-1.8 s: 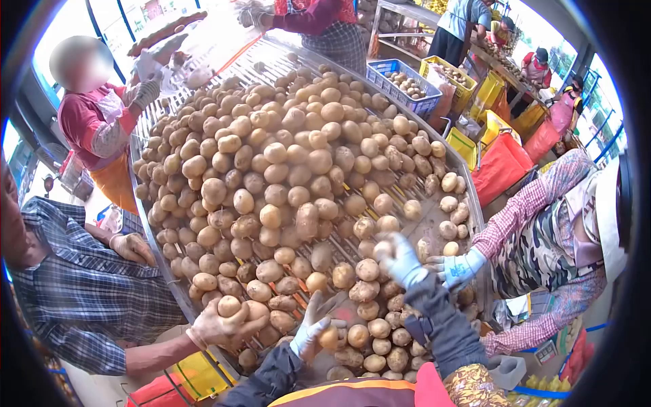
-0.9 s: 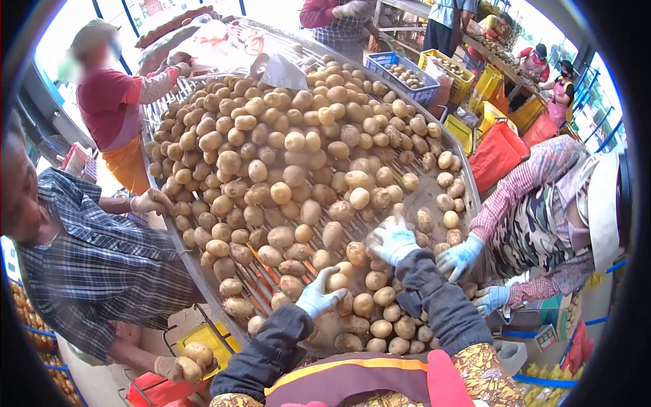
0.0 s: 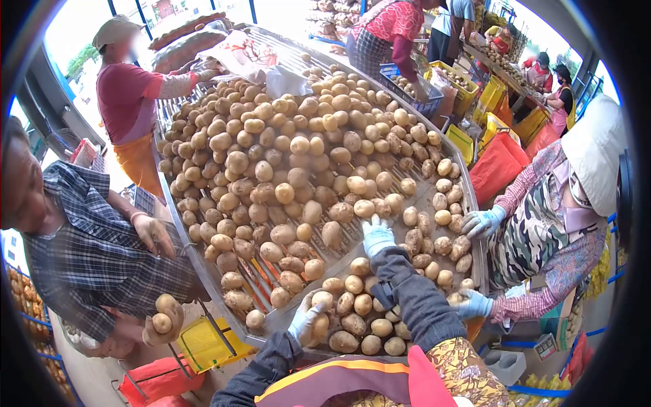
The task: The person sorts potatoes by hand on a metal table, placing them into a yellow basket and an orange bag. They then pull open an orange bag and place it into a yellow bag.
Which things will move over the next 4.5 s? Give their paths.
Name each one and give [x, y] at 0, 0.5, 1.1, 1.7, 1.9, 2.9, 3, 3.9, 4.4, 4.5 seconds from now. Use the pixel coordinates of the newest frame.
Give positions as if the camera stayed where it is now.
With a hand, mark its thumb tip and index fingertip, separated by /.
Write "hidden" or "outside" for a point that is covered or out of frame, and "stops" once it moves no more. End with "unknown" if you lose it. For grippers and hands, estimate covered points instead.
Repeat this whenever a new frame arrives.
handful of round potatoes: [321, 305] [304, 269] [310, 293] [283, 324] [276, 327] [238, 329] [230, 333] [122, 399] hidden hidden
left hand: [325, 302]/[326, 291] [280, 253]/[308, 250] [287, 274]/[315, 275] [260, 306]/[285, 302] [253, 311]/[279, 307] [212, 310]/[241, 297] [201, 318]/[223, 304] [148, 388]/[145, 394] [293, 325]/[281, 299] [316, 337]/[313, 312]
right hand: [367, 233]/[365, 222] [336, 201]/[340, 186] [385, 276]/[392, 268] [351, 295]/[354, 278] [314, 252]/[309, 235] [251, 309]/[242, 299] [247, 303]/[239, 291] [283, 316]/[265, 298] [318, 311]/[316, 298] [331, 305]/[333, 292]

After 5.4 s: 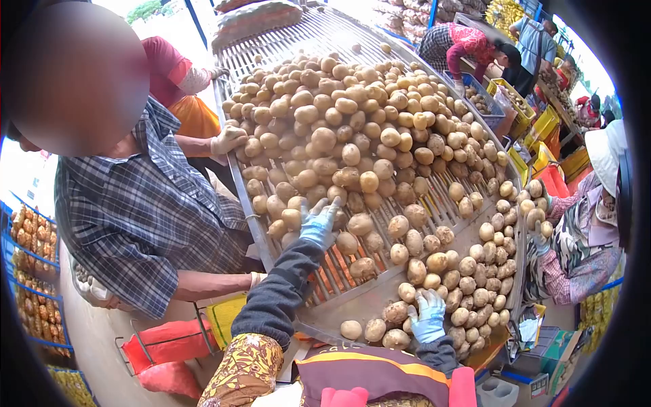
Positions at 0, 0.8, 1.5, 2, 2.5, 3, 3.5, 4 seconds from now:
left hand: [338, 234]/[337, 197] [91, 333]/[92, 324] [375, 339]/[382, 306] [405, 329]/[418, 305] [372, 239]/[363, 208] [388, 297]/[399, 260] [393, 349]/[413, 326] [361, 319]/[365, 310]
right hand: [410, 311]/[417, 296] [369, 314]/[362, 298] [380, 344]/[391, 317] [427, 332]/[435, 316] [419, 218]/[427, 195] [410, 281]/[418, 257] [426, 339]/[437, 320] [395, 308]/[401, 287]

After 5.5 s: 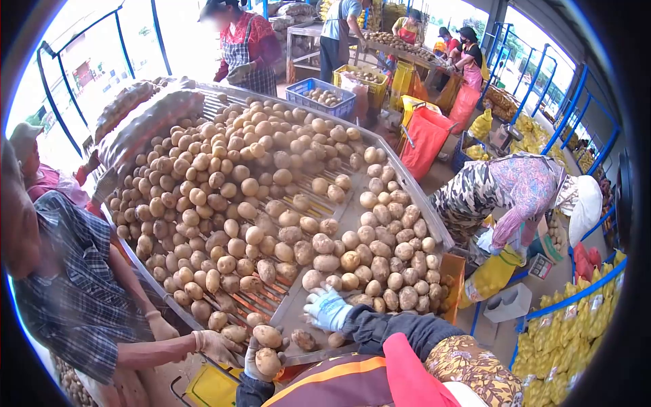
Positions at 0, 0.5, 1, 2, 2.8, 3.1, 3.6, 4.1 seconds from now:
pair of brown potatoes: [267, 349] [312, 339] [304, 312] [219, 399] hidden hidden hidden hidden
left hand: [248, 337]/[268, 328] [294, 314]/[320, 320] [284, 303]/[307, 293] [200, 395]/[212, 390] [192, 387]/[180, 388] [288, 355]/[272, 334] [332, 332]/[333, 304] [339, 318]/[339, 290]
right hand: [310, 326]/[305, 305] [302, 302]/[298, 304] [332, 295]/[335, 272] [264, 294]/[255, 268] [324, 335]/[311, 317] [369, 321]/[362, 302] [393, 309]/[388, 295] [378, 294]/[376, 282]

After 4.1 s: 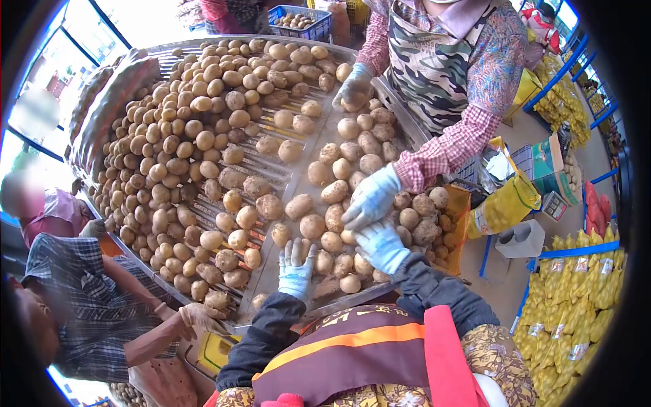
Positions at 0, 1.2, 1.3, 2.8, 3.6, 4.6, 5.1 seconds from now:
handful of small potatoes: hidden [255, 295] [249, 301] [196, 309] hidden [164, 294] [202, 337]
left hand: [319, 277]/[315, 246] [234, 294]/[260, 288] [227, 298]/[252, 293] [183, 301]/[195, 297] [186, 266]/[173, 263] [154, 299]/[160, 279] [185, 339]/[196, 320]
right hand: [360, 249]/[356, 234] [317, 273]/[314, 250] [322, 268]/[323, 255] [192, 285]/[182, 276] [267, 270]/[262, 263] [232, 272]/[231, 253] [183, 288]/[169, 274]

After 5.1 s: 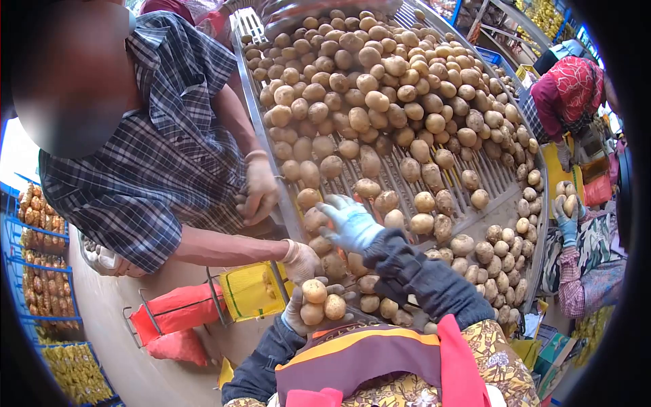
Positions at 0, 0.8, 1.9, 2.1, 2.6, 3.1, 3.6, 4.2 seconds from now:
handful of small potatoes: [319, 302] [326, 309] [335, 303] [345, 312] [256, 327] [263, 355] [128, 336] hidden
left hand: [293, 289]/[325, 279] [305, 294]/[332, 287] [314, 286]/[343, 288] [330, 292]/[360, 298] [229, 319]/[250, 306] [247, 352]/[259, 347] [142, 343]/[153, 339] [382, 324]/[395, 300]
right hand: [324, 231]/[319, 205] [413, 285]/[411, 263] [407, 278]/[412, 261] [359, 323]/[358, 289] [375, 288]/[371, 266] [375, 286]/[373, 267] [374, 285]/[372, 266] [394, 315]/[401, 293]

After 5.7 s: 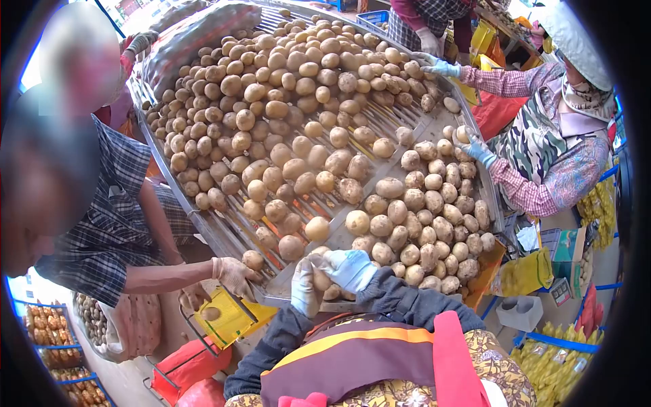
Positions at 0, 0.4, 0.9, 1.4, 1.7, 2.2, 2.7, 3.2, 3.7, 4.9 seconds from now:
oval tan potato: [320, 277] [287, 293] [294, 292] [306, 292] [302, 308] [273, 311] [273, 313] [284, 304] [306, 295] [317, 273]
round yellow potato: hidden [351, 223] [331, 243] [313, 262] [311, 277] [270, 284] [271, 288] [277, 280] [305, 267] [323, 243]
large mottled potato: hidden hidden hidden hidden hidden hidden hidden [300, 274] [332, 268] [346, 247]
left hand: [306, 260]/[320, 255] [270, 272]/[283, 276] [283, 269]/[292, 256] [299, 268]/[312, 248] [296, 284]/[306, 266] [252, 288]/[270, 275] [252, 291]/[274, 284] [261, 283]/[288, 269] [284, 268]/[317, 263] [301, 237]/[337, 235]
right hand: [319, 259]/[325, 258] [348, 223]/[349, 207] [326, 243]/[328, 233] [319, 258]/[323, 255] [314, 275]/[326, 270] [330, 280]/[321, 259] [302, 292]/[286, 286] [301, 285]/[300, 257] [316, 283]/[327, 246] [340, 249]/[345, 218]

